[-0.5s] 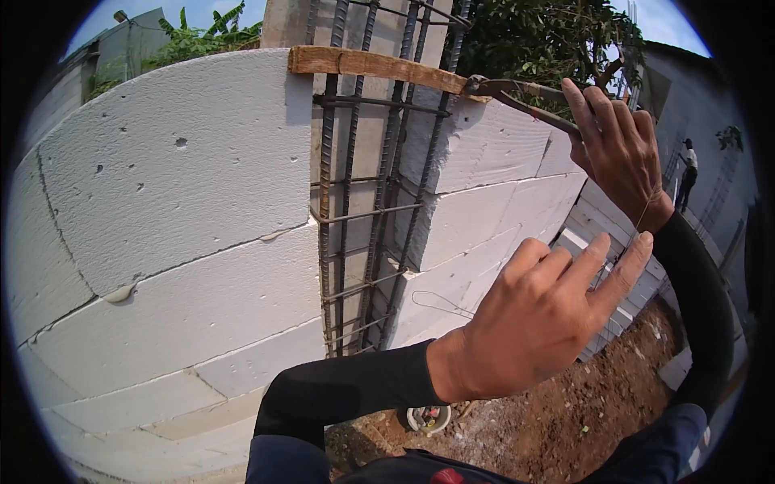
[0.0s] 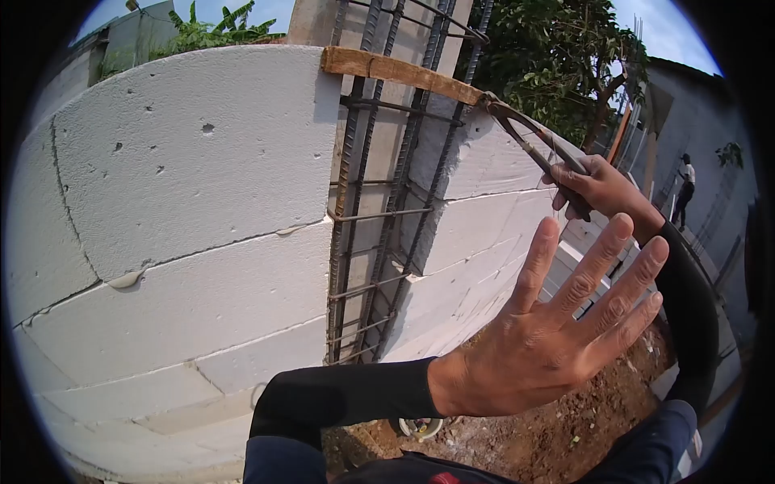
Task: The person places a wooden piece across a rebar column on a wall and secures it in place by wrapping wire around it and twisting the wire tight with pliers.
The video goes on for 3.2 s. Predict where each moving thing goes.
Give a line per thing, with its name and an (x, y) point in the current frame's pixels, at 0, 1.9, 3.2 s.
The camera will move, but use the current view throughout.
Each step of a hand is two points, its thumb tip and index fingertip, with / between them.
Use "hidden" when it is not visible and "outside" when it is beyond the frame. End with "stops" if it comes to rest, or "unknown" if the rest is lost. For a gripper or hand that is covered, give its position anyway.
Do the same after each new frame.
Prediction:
metal pliers: (533, 143) hidden (463, 349)
thin tie wire: hidden (257, 405) (350, 254)
left hand: (610, 342)/(637, 295) (272, 433)/(281, 431) (390, 40)/(343, 67)
right hand: (553, 166)/(554, 183) (455, 394)/(443, 387) (476, 359)/(461, 362)

